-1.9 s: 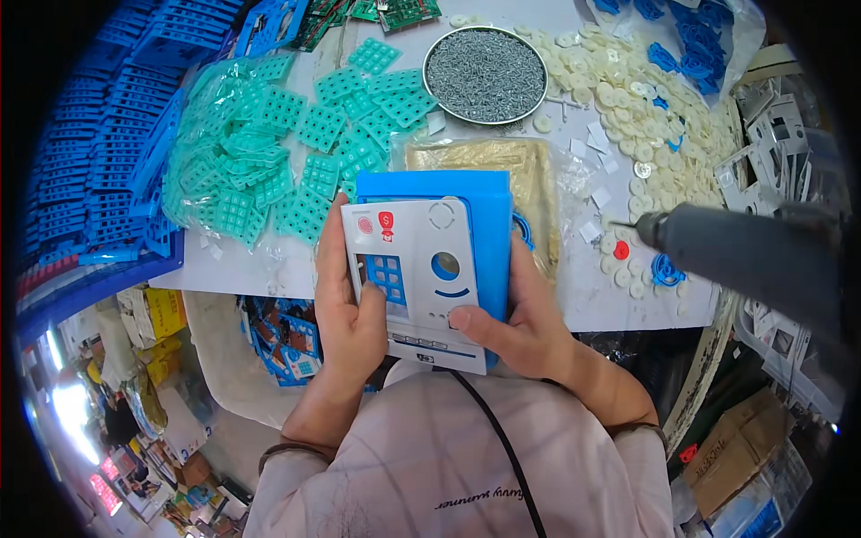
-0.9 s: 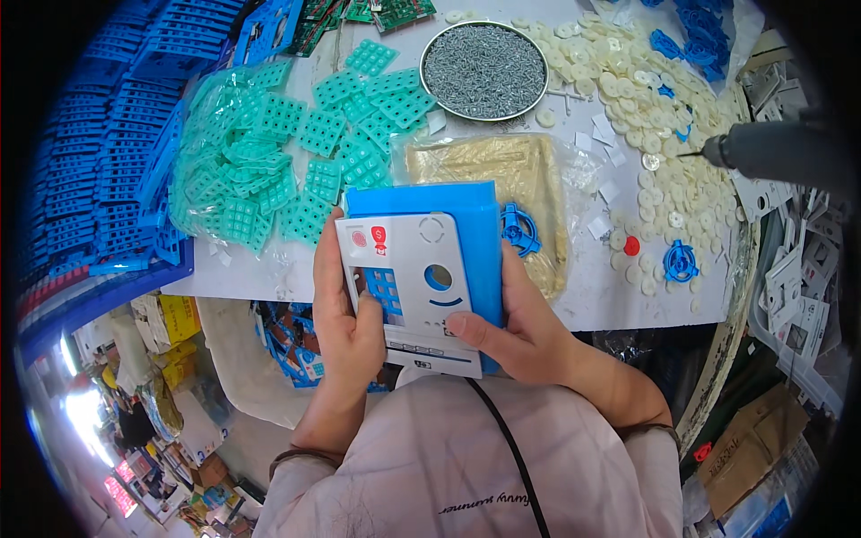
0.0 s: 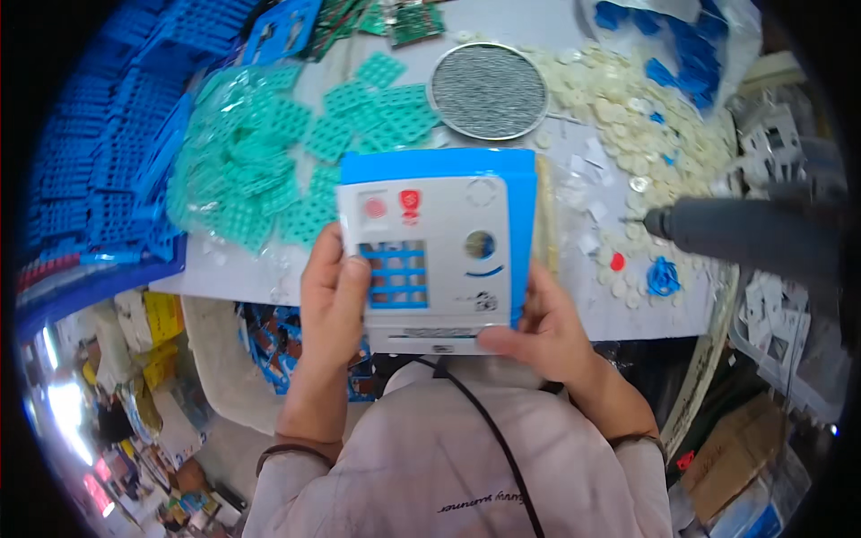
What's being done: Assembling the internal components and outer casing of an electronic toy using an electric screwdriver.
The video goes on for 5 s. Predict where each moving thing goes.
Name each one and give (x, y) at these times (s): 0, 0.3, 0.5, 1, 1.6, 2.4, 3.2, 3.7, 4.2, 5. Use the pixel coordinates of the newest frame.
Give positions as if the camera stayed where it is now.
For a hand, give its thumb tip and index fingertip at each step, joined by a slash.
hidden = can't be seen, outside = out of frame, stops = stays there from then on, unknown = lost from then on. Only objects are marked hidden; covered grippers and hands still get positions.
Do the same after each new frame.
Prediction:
blue plastic toy casing: (439, 242) (382, 256) (397, 238) (395, 246) (377, 257) (513, 308) (434, 233) (434, 210) (435, 211) (404, 212)
white printed faceplate: (426, 264) (354, 280) (374, 261) (376, 266) (362, 268) (488, 329) (432, 250) (428, 226) (406, 230) (371, 233)
left hand: (359, 256)/(360, 209) (282, 268)/(289, 228) (301, 251)/(311, 203) (310, 261)/(311, 218) (296, 262)/(294, 219) (422, 315)/(431, 264) (329, 170)/(367, 180) (357, 252)/(378, 250) (348, 255)/(375, 232) (449, 326)/(336, 213)
right hand: (477, 342)/(474, 253) (680, 339)/(688, 332) (721, 380)/(737, 393) (716, 371)/(740, 382) (714, 368)/(740, 380) (577, 292)/(567, 216) (491, 293)/(482, 227) (483, 322)/(483, 217) (480, 352)/(475, 247) (462, 350)/(465, 248)

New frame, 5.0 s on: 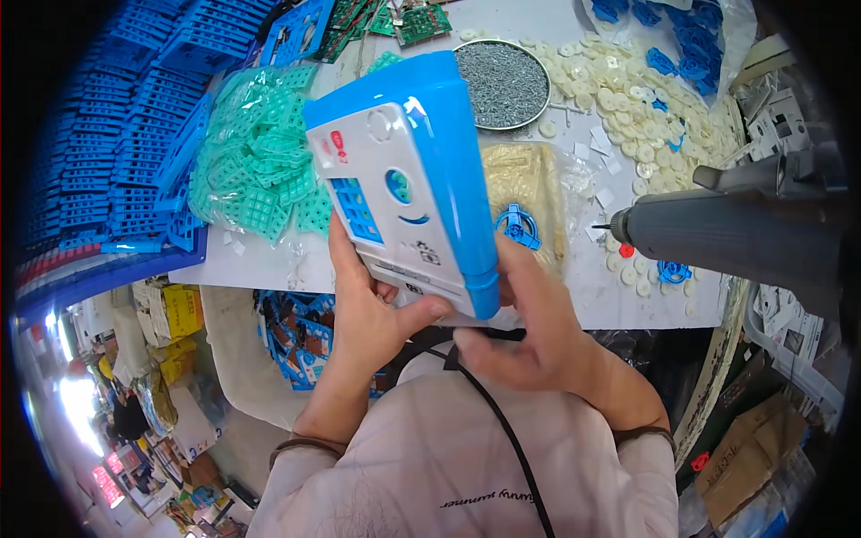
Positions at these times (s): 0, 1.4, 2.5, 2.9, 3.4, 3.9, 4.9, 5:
blue plastic toy casing: (410, 188) (490, 246) (485, 216) stops
small white plastic gear: hidden hidden hidden hidden (515, 263) (510, 268) (512, 230) (513, 229)
left hand: (455, 303)/(350, 198) (417, 205)/(425, 156) (489, 317)/(505, 282) (492, 315)/(504, 285) (506, 278)/(497, 277) (498, 282)/(502, 266) (501, 266)/(512, 241) (501, 266)/(512, 240)
right hand: (466, 327)/(468, 223) (575, 242)/(558, 218) (573, 199)/(568, 168) (614, 101)/(613, 87) (522, 272)/(522, 255) (513, 279)/(519, 270) (530, 226)/(540, 211) (530, 227)/(540, 212)

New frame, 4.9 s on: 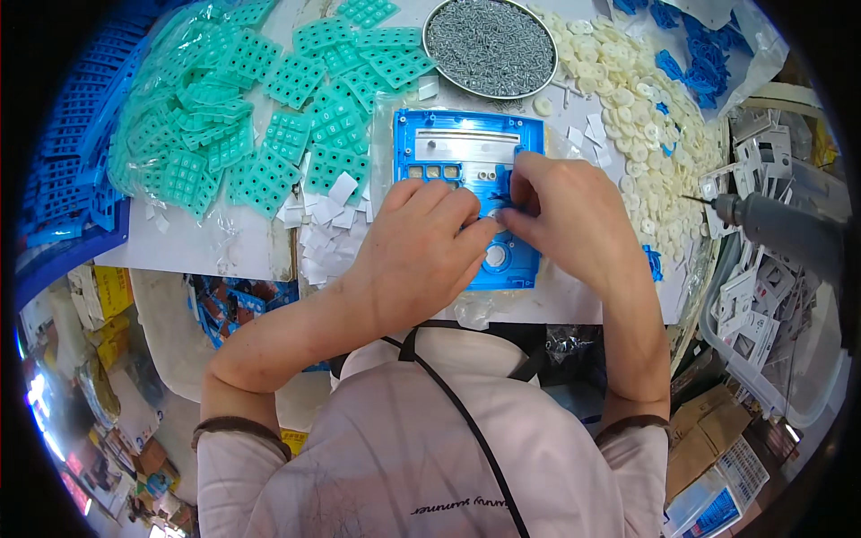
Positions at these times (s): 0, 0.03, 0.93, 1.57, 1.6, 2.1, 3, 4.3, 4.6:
gray electric screwdriver: (791, 231) (791, 231) (767, 212) (764, 225) (765, 231) (784, 262) (761, 357) (700, 320) (668, 291)
left hand: (475, 255)/(492, 229) (475, 255)/(492, 229) (467, 264)/(495, 229) (462, 251)/(494, 231) (462, 247)/(496, 227) (388, 6)/(385, 1) (508, 294)/(514, 282) (490, 296)/(486, 247) (487, 291)/(484, 247)
right hand: (510, 212)/(525, 197) (510, 213)/(525, 198) (803, 300)/(811, 241) (804, 277)/(791, 146) (801, 290)/(792, 155) (767, 279)/(761, 186) (724, 422)/(747, 324) (621, 315)/(642, 245) (525, 254)/(569, 222)

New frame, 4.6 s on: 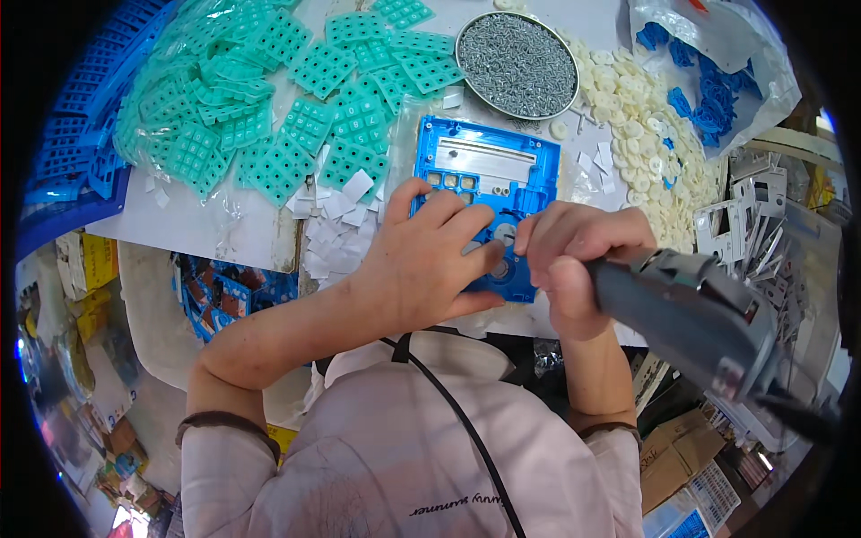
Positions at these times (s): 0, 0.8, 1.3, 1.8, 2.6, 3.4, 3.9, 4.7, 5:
gray electric screwdriver: (666, 312) (776, 243) (787, 268) stops
green rubber keypad: hidden (321, 64) (426, 180) (485, 233) (435, 211) (450, 209) stops
brown circuit board with wires: hidden hidden hidden hidden hidden outside outside (353, 219) (368, 251)
left hand: (485, 301)/(488, 258) (315, 78)/(302, 68) (377, 174)/(407, 191) (386, 266)/(395, 233) (406, 255)/(419, 235) outside unknown
right hand: (539, 269)/(582, 243) (759, 223)/(781, 176) (512, 207)/(488, 179) (489, 250)/(483, 222) (446, 268)/(441, 191) (446, 302)/(463, 212) (434, 261)/(436, 225) (407, 193)/(423, 174) (454, 186)/(458, 155)

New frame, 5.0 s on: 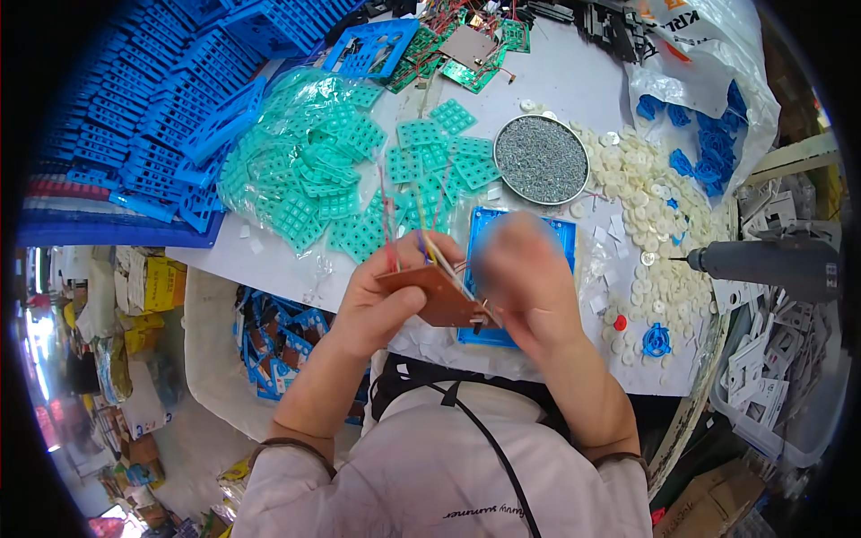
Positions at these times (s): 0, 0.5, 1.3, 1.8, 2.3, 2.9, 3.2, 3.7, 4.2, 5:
brown circuit board with wires: (436, 296) (386, 293) (377, 231) (395, 275) (380, 281) (347, 291) (329, 308) (387, 343) (487, 378) (505, 307)
left hand: (415, 291)/(429, 272) (340, 286)/(372, 270) (322, 213)/(372, 209) (356, 250)/(395, 247) (345, 262)/(378, 241) (313, 281)/(345, 240) (300, 312)/(317, 270) (370, 342)/(382, 316) (481, 382)/(493, 369) (465, 378)/(482, 311)
right hand: (492, 255)/(495, 234) (504, 247)/(481, 243) (470, 305)/(449, 257) (472, 306)/(481, 282) (456, 306)/(457, 295) (377, 275)/(368, 275) (385, 287)/(377, 218) (563, 474)/(536, 430) (566, 410)/(563, 382) (524, 296)/(521, 281)

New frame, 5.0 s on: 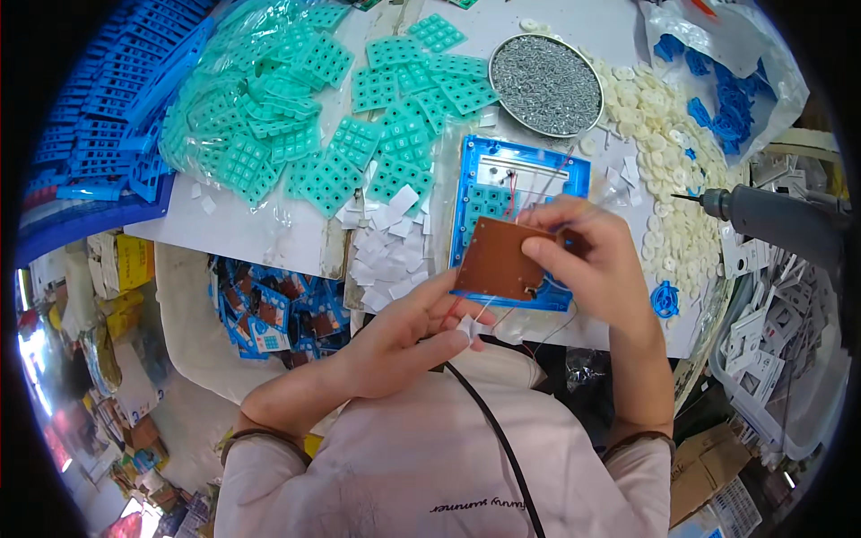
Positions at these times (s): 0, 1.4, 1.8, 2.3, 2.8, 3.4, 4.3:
gray electric screwdriver: (783, 222) (783, 222) (783, 222) (783, 222) (793, 283) (761, 336) (740, 292)
brown circuit board with wires: (506, 260) (495, 216) stops
left hand: (458, 345)/(477, 263) (469, 322)/(477, 251) (470, 316)/(482, 245) (531, 89)/(528, 82) (561, 67)/(544, 64) (520, 253)/(540, 244) (556, 53)/(533, 54)
right hand: (529, 248)/(525, 228) (528, 198)/(539, 151) (489, 300)/(506, 228) (492, 299)/(503, 234) (787, 325)/(793, 210) (724, 381)/(757, 290) (683, 281)/(712, 231)

